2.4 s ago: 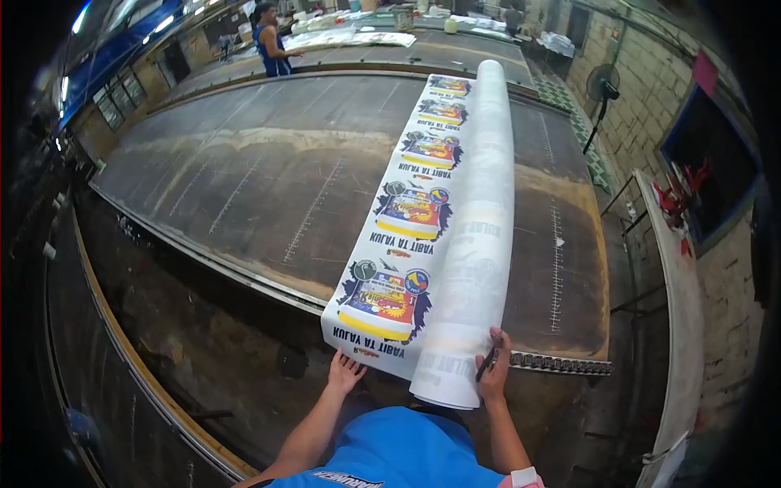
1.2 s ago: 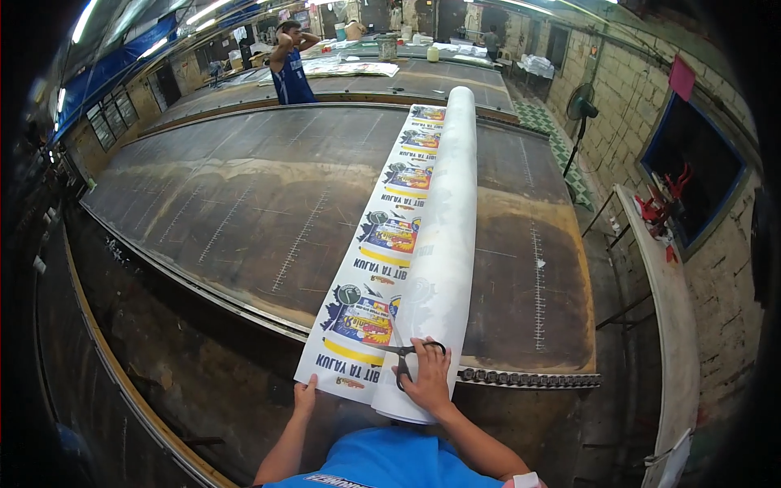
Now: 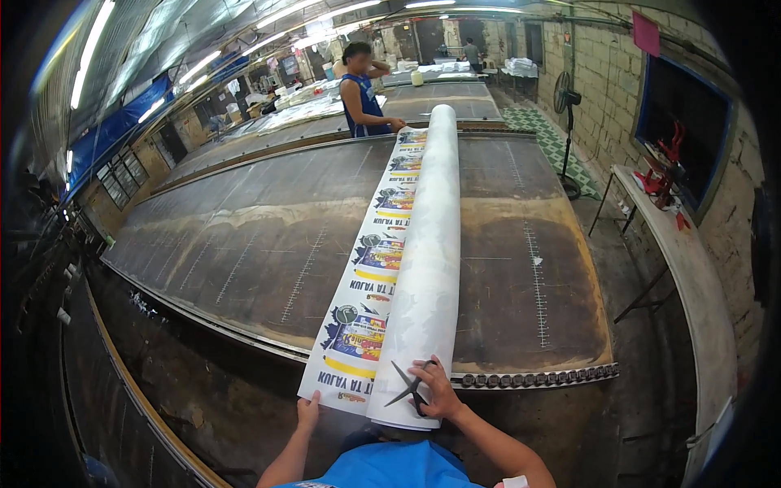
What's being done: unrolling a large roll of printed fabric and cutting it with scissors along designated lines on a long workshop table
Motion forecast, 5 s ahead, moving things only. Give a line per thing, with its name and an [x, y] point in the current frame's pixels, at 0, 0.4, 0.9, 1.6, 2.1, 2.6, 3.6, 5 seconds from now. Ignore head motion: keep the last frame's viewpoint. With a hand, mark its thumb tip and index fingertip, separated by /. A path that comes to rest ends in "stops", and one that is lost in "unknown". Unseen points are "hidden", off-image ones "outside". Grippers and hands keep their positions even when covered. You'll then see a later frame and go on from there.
large roll of printed white fabric: [430, 262] [424, 259] [411, 254] [366, 263] [360, 264] [303, 268] [223, 252] [151, 254]
black-handled scissors: [411, 388] [410, 388] [392, 385] [336, 364] [347, 373] [217, 340] [169, 297] [164, 278]
left hand: [317, 393]/[322, 397] [326, 397]/[330, 401] [326, 396]/[333, 402] [347, 421]/[327, 397] [352, 406]/[333, 390] [288, 382]/[255, 387] [201, 351]/[210, 341] [153, 302]/[146, 298]
right hand: [412, 401]/[412, 370] [413, 401]/[409, 370] [399, 400]/[391, 367] [348, 385]/[337, 360] [357, 383]/[347, 358] [232, 351]/[224, 337] [175, 305]/[171, 293] [167, 286]/[165, 276]

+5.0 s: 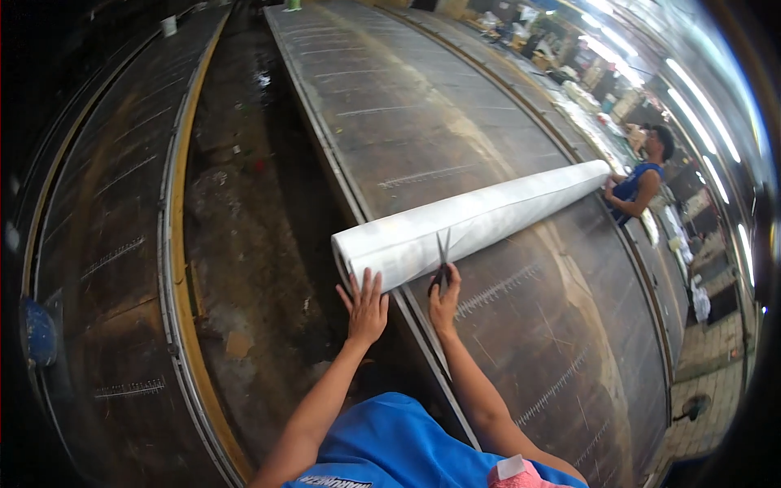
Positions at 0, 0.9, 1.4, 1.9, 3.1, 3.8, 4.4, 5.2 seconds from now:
large roll of printed white fabric: [482, 217] [385, 95] [359, 62] [340, 51] [313, 22] [308, 13] [302, 8] [306, 4]
black-handled scissors: [443, 262] [412, 157] [393, 151] [396, 155] [338, 77] [326, 49] [309, 39] [314, 39]
left hand: [389, 297]/[378, 272] [325, 128]/[316, 112] [311, 105]/[306, 90] [289, 58]/[285, 60] [280, 36]/[276, 31] [280, 28]/[278, 22] [272, 27]/[271, 22] [273, 17]/[272, 12]
right hand: [435, 285]/[450, 266] [403, 165]/[414, 156] [386, 161]/[398, 153] [388, 163]/[400, 152] [330, 82]/[340, 77] [321, 52]/[327, 49] [305, 42]/[311, 39] [307, 42]/[314, 38]

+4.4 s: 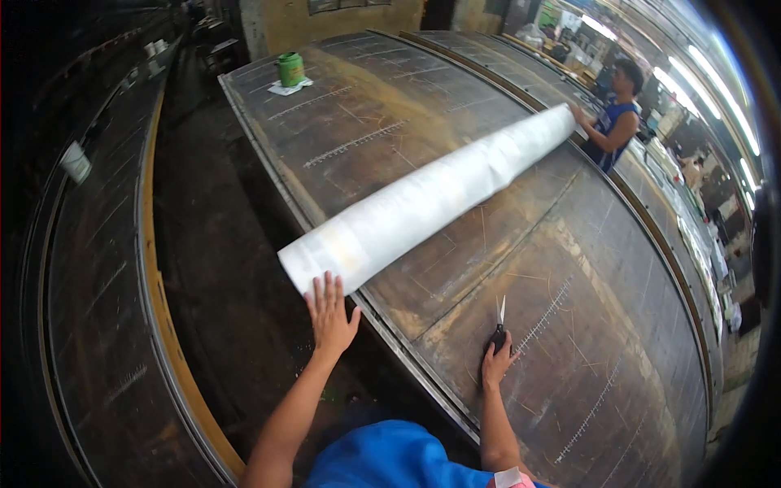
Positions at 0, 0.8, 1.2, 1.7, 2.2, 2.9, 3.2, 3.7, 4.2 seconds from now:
large roll of printed white fabric: [439, 189] [373, 103] [352, 101] [331, 83] [352, 108] [349, 108] [348, 114] [401, 181] [446, 278]
black-handled scissors: [500, 328] [512, 327] [400, 257] [375, 252] [376, 254] [372, 250] [369, 258] [284, 454] outside
left hand: [358, 307]/[334, 277] [281, 166]/[270, 147] [258, 127]/[256, 138] [268, 147]/[278, 133] [271, 132]/[270, 135] [278, 140]/[273, 133] [268, 188]/[284, 179] [301, 214]/[308, 224] [325, 299]/[351, 306]
right hand: [494, 345]/[510, 332] [500, 345]/[518, 333] [388, 275]/[405, 263] [358, 265]/[377, 259] [359, 266]/[378, 260] [356, 262]/[374, 256] [357, 266]/[375, 262] [284, 451]/[295, 465] [222, 480]/outside

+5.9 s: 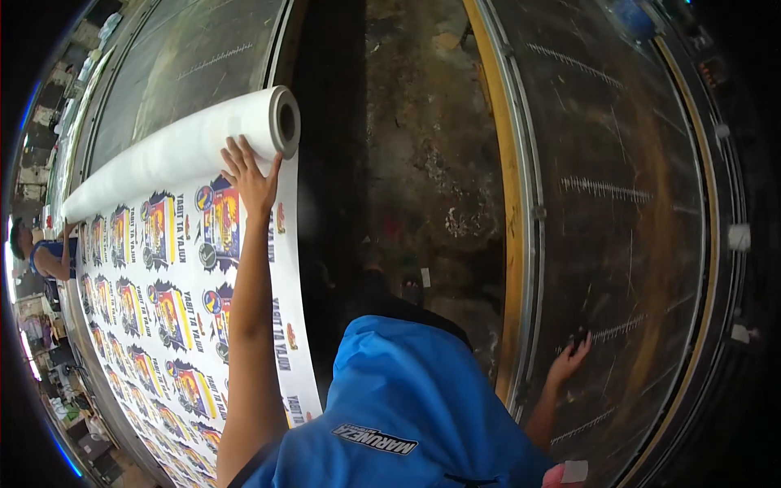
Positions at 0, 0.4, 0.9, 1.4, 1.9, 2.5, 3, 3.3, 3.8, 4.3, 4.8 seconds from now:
large roll of printed white fabric: [171, 152] [185, 23] outside outside outside outside outside outside outside hidden hidden
black-handled scissors: [578, 332] [551, 149] [557, 97] outside outside outside outside outside outside outside outside
left hand: [276, 152]/[242, 134] [280, 4]/[279, 5] outside outside outside outside outside outside outside stops
right hand: [573, 343]/[589, 333] [551, 163]/[563, 143] [553, 104]/[563, 90] outside outside outside outside outside outside outside outside

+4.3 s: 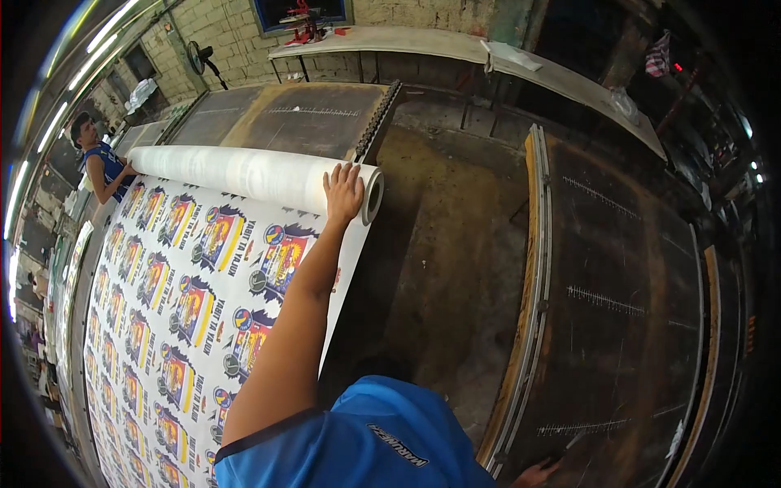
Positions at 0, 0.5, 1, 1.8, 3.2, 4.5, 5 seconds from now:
large roll of printed white fabric: [254, 173] [286, 99] [239, 85] [272, 119] [159, 169] hidden hidden
black-handled scissors: [561, 453] [572, 242] [326, 133] [252, 160] [321, 441] outside outside
left hand: [360, 180]/[356, 168] [364, 165]/[356, 146] [368, 171]/[360, 154] [365, 158]/[344, 182] [532, 453]/[546, 457] outside/[552, 482] outside
right hand: [550, 457]/[563, 459] [571, 250]/[583, 237] [346, 136]/[333, 124] [260, 154]/[246, 156] [330, 421]/[318, 432] outside outside

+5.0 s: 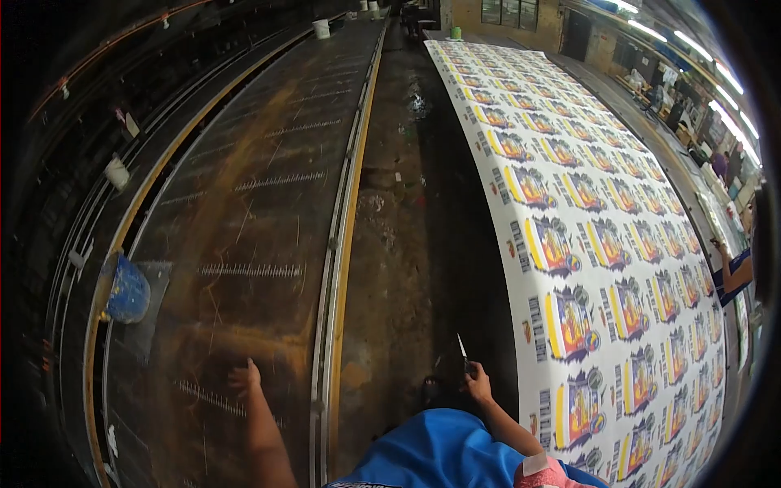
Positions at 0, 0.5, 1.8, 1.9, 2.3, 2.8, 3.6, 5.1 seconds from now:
black-handled scissors: [466, 359] [476, 308] [459, 173] [455, 166] [434, 136] [437, 127] [428, 95] [420, 61]
left hand: [251, 362]/[231, 369] [251, 372]/[233, 385] [284, 184]/[270, 188] [283, 187]/[269, 190] [277, 173]/[265, 181] [321, 98]/[311, 101] [325, 91]/[316, 93] [343, 57]/[338, 57]
right hand: [468, 375]/[470, 364] [470, 316]/[478, 314] [455, 175]/[460, 177] [451, 168]/[455, 169] [433, 139]/[436, 140] [434, 129]/[438, 129] [424, 96]/[428, 97] [419, 60]/[419, 64]

